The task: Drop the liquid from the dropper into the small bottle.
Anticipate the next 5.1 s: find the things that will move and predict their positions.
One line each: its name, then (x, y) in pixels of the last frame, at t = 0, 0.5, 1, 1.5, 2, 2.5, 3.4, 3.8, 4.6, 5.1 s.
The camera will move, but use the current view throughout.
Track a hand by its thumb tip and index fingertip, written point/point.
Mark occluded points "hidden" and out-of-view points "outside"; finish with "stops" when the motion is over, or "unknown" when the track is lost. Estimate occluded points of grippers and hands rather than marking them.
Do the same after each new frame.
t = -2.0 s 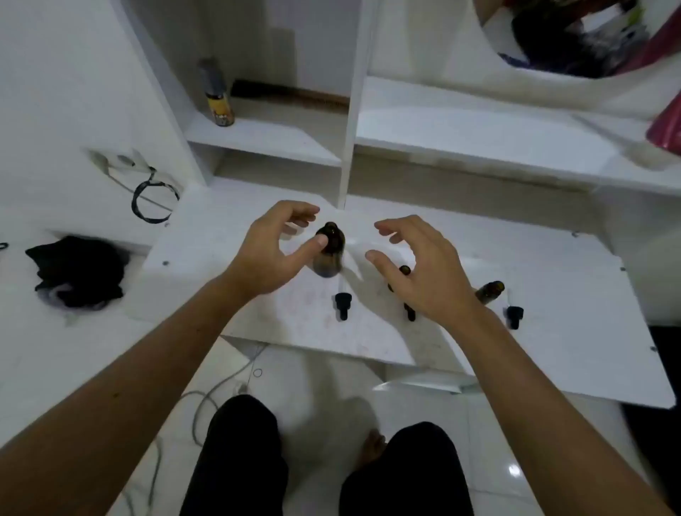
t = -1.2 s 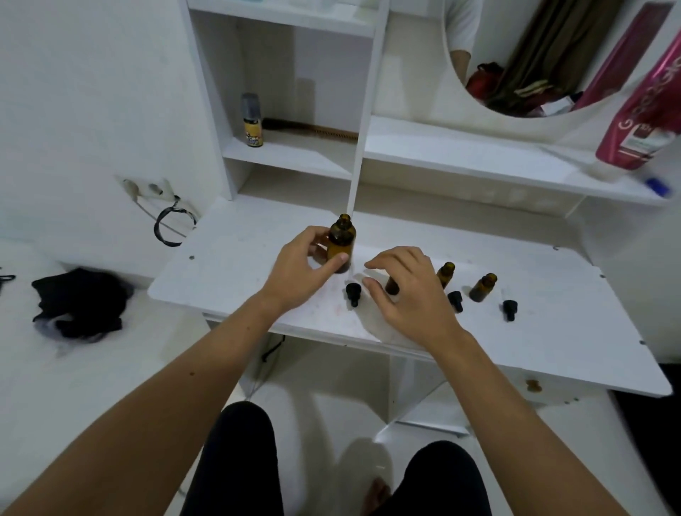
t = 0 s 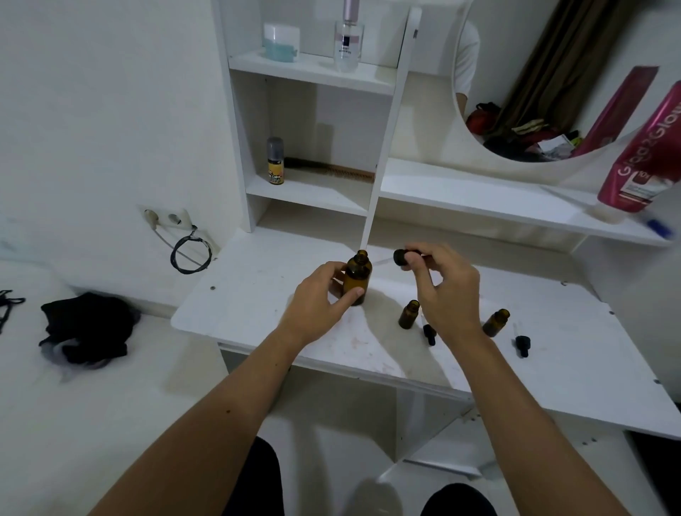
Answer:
large glass dropper with black cap: (401, 257) (401, 231) (369, 238) (362, 254) (362, 251) (438, 231) (426, 291) (422, 287) (433, 244) (399, 212)
left hand: (359, 290)/(348, 269) (359, 288)/(347, 268) (359, 289)/(348, 269) (358, 287)/(348, 267) (358, 288)/(347, 268) (366, 305)/(345, 288) (413, 316)/(405, 304) (412, 317)/(404, 303) (395, 318)/(379, 296) (370, 291)/(340, 259)
right hand: (414, 254)/(410, 246) (417, 222)/(410, 215) (370, 226)/(368, 222) (365, 242)/(364, 245) (366, 239)/(364, 238) (453, 218)/(450, 214) (435, 279)/(432, 283) (429, 279)/(427, 275) (446, 236)/(443, 228) (413, 201)/(408, 197)

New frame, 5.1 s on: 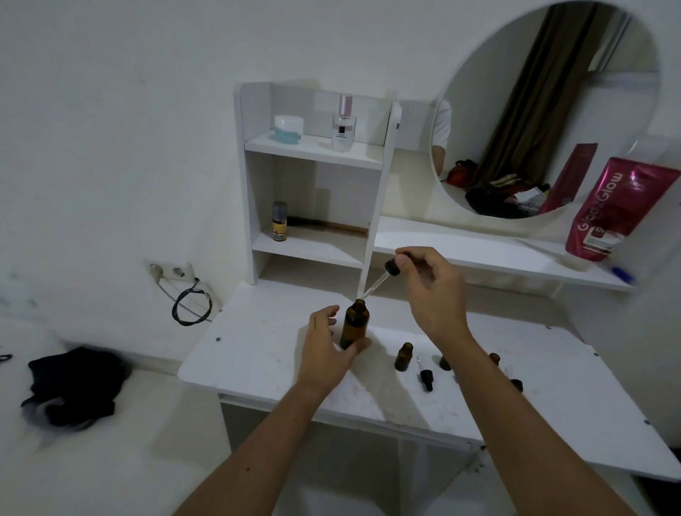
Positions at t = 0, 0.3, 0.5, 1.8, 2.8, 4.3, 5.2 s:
large glass dropper with black cap: (392, 267) (367, 283) (359, 295) (436, 305) (416, 333) (375, 278) (366, 289)
left hand: (368, 339)/(339, 309) (364, 338)/(348, 319) (364, 338)/(348, 320) (395, 372)/(377, 355) (406, 360)/(405, 349) (361, 338)/(346, 319) (359, 340)/(342, 320)
right hand: (403, 258)/(399, 254) (371, 274)/(369, 271) (362, 285)/(359, 284) (445, 295)/(443, 289) (423, 324)/(419, 324) (380, 269)/(379, 262) (372, 280)/(369, 277)

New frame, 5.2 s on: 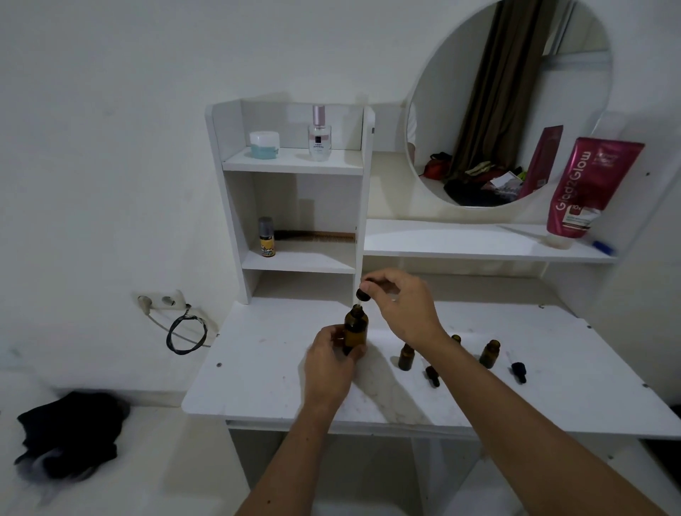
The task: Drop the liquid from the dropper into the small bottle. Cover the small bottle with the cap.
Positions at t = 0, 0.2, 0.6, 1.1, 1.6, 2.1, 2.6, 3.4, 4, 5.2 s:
large glass dropper with black cap: (363, 294) (371, 277) (424, 283) (429, 314) (416, 330) (416, 329) (418, 329) (390, 271) (359, 303) (358, 305)
left hand: (362, 345)/(343, 327) (364, 348)/(333, 326) (395, 366)/(377, 355) (418, 363)/(406, 344) (412, 359)/(409, 345) (411, 357)/(407, 344) (416, 365)/(405, 344) (373, 344)/(346, 325) (364, 342)/(345, 326) (414, 363)/(394, 337)
right hand: (368, 284)/(364, 282) (376, 268)/(373, 264) (434, 274)/(430, 267) (438, 304)/(436, 298) (423, 320)/(420, 323) (422, 321)/(421, 327) (421, 319)/(419, 321) (398, 261)/(395, 259) (359, 293)/(359, 290) (431, 384)/(437, 390)

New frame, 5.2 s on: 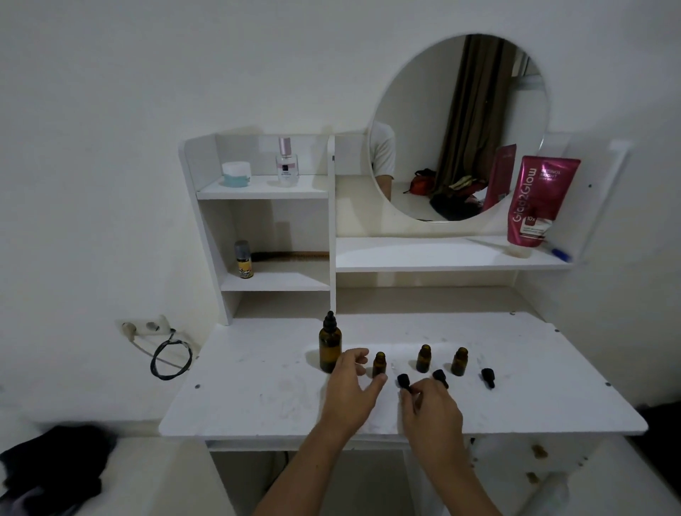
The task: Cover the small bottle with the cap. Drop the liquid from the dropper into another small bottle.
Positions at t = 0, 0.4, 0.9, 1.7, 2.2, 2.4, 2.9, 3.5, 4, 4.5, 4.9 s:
small black dropper cap: (404, 381) (409, 361) (391, 351) (379, 357) stops
left hand: (386, 373)/(366, 349) (387, 368)/(381, 357) (385, 368)/(383, 358) (381, 367)/(380, 357) (382, 366)/(378, 356) (382, 365)/(380, 355) (380, 366)/(379, 357) (380, 367)/(378, 358) (380, 368)/(377, 359) (379, 371)/(378, 361) (370, 369)/(357, 353)
right hand: (403, 394)/(409, 399) (415, 366)/(419, 360) (399, 353)/(397, 343) (381, 352)/(380, 351) (376, 353)/(380, 344) (381, 351)/(375, 336) (382, 350)/(374, 341) (376, 354)/(375, 354) (380, 358)/(371, 353) (375, 357)/(372, 352) (370, 342)/(373, 325)

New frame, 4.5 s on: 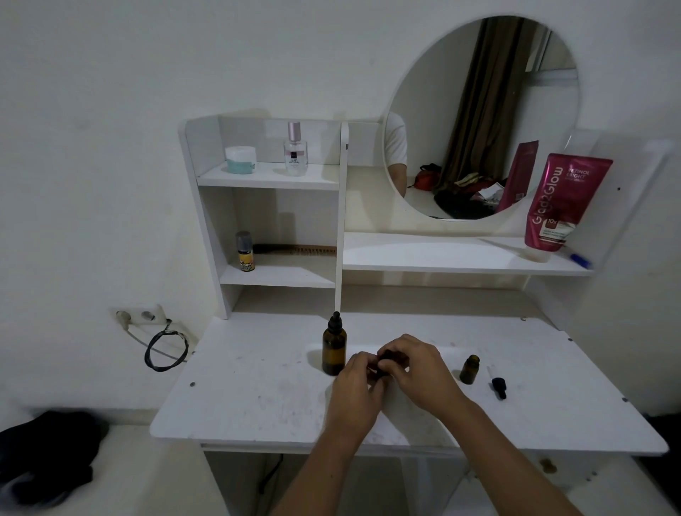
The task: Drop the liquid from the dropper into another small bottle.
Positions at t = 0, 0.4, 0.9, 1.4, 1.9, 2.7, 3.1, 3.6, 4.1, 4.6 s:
large glass dropper with black cap: (335, 321) (335, 321) (337, 320) (336, 326) (349, 281) (469, 317) (453, 329) (444, 340) (443, 339) (455, 312)
left hand: (385, 376)/(383, 365) (375, 375)/(362, 356) (343, 359)/(326, 334) (343, 359)/(334, 343) (342, 355)/(314, 332) (446, 374)/(424, 343) (436, 367)/(437, 357) (437, 369)/(441, 363) (434, 369)/(440, 363) (443, 402)/(423, 375)
right hand: (381, 361)/(378, 356) (377, 346)/(380, 328) (336, 314)/(334, 305) (336, 315)/(341, 321) (357, 273)/(354, 268) (483, 314)/(482, 307) (463, 325)/(461, 316) (451, 333)/(448, 330) (453, 333)/(447, 331) (464, 307)/(463, 300)

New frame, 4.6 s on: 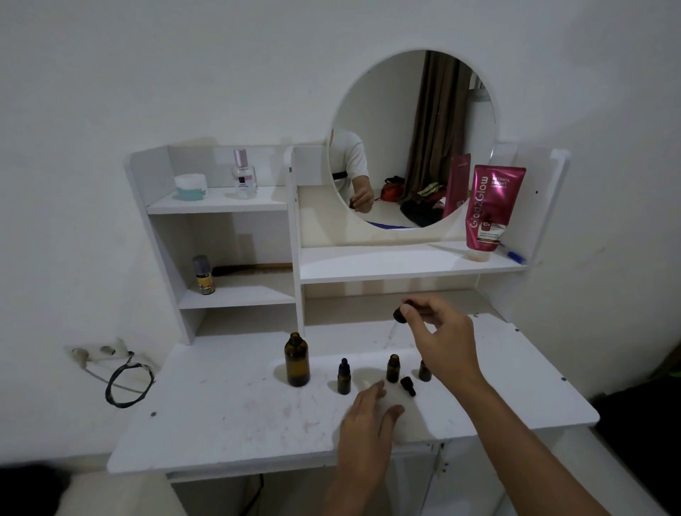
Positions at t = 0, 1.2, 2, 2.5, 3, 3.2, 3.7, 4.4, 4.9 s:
large glass dropper with black cap: (401, 315) (296, 313) (291, 332) (301, 296) (400, 303) (425, 312) (427, 322) (412, 327) (394, 342)
left hand: (399, 401)/(381, 378) (302, 372)/(288, 359) (301, 371)/(287, 358) (303, 372)/(281, 359) (347, 403)/(334, 382) (389, 399)/(378, 373) (401, 371)/(389, 352) (395, 370)/(396, 359) (394, 370)/(401, 360)
right hand: (407, 309)/(405, 302) (301, 306)/(299, 300) (295, 326)/(293, 323) (310, 290)/(308, 282) (410, 298)/(409, 288) (434, 308)/(433, 299) (435, 320)/(433, 312) (419, 325)/(417, 317) (400, 335)/(394, 337)

